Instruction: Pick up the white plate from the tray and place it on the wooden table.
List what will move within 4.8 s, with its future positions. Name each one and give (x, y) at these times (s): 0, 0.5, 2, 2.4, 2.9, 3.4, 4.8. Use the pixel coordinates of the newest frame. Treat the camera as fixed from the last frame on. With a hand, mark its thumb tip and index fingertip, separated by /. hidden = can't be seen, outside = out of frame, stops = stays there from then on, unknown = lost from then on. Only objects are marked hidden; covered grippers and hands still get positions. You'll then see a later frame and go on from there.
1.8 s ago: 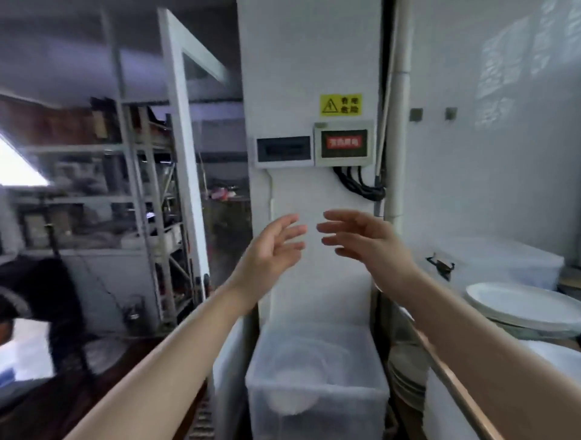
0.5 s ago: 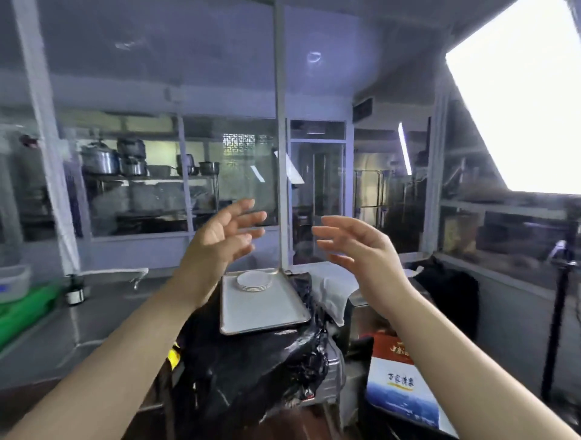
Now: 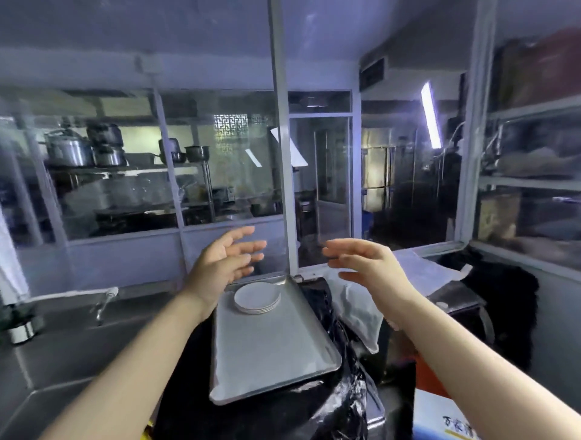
small stack of white plates: (257, 298) (257, 298) (258, 302) (259, 299) (254, 286) (227, 267) hidden
left hand: (246, 256)/(256, 231) (229, 245)/(232, 232) (241, 297)/(236, 291) (239, 295)/(238, 289) (236, 289)/(234, 273) (205, 270)/(202, 251) unknown
right hand: (341, 258)/(328, 244) (292, 246)/(284, 238) (277, 296)/(276, 285) (276, 292)/(276, 281) (272, 279)/(266, 268) (251, 258)/(245, 244) unknown

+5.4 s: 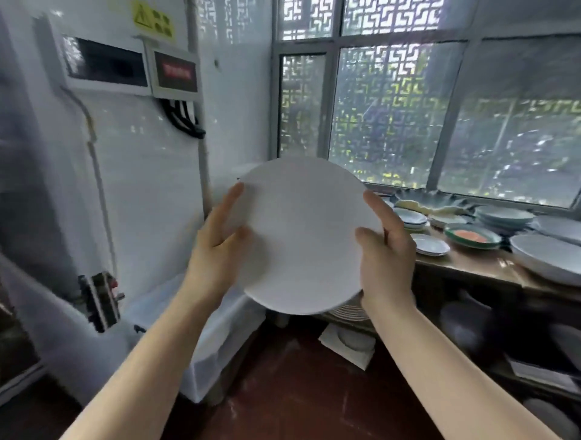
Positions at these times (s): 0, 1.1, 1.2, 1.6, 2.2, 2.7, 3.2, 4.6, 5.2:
small stack of white plates: (302, 236) (427, 217) (427, 216) (434, 230) (431, 240) stops
left hand: (245, 228)/(243, 184) (411, 210)/(410, 200) (413, 209)/(413, 200) (421, 224)/(420, 216) (415, 237)/(413, 230) (414, 237)/(412, 230) (419, 238)/(415, 231) (410, 233)/(419, 235) (405, 231)/(413, 236)
right hand: (361, 234)/(364, 191) (451, 221)/(453, 208) (451, 221)/(453, 209) (452, 234)/(453, 226) (447, 242)/(447, 234) (447, 243)/(446, 237) (449, 244)/(447, 238) (459, 236)/(456, 241) (454, 235)/(451, 240)

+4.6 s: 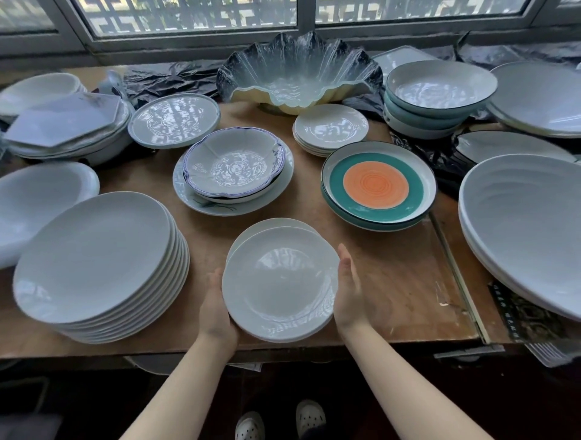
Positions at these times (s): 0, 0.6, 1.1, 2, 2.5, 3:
small stack of white plates: (281, 282) (276, 262) stops
left hand: (216, 270)/(245, 264) (210, 253)/(240, 250) (264, 323)/(235, 262) (271, 319)/(242, 269) (266, 321)/(242, 268) (262, 313)/(242, 259)
right hand: (341, 255)/(338, 243) (331, 236)/(329, 225) (299, 311)/(334, 246) (298, 312)/(322, 245) (298, 307)/(329, 244) (303, 302)/(321, 240)

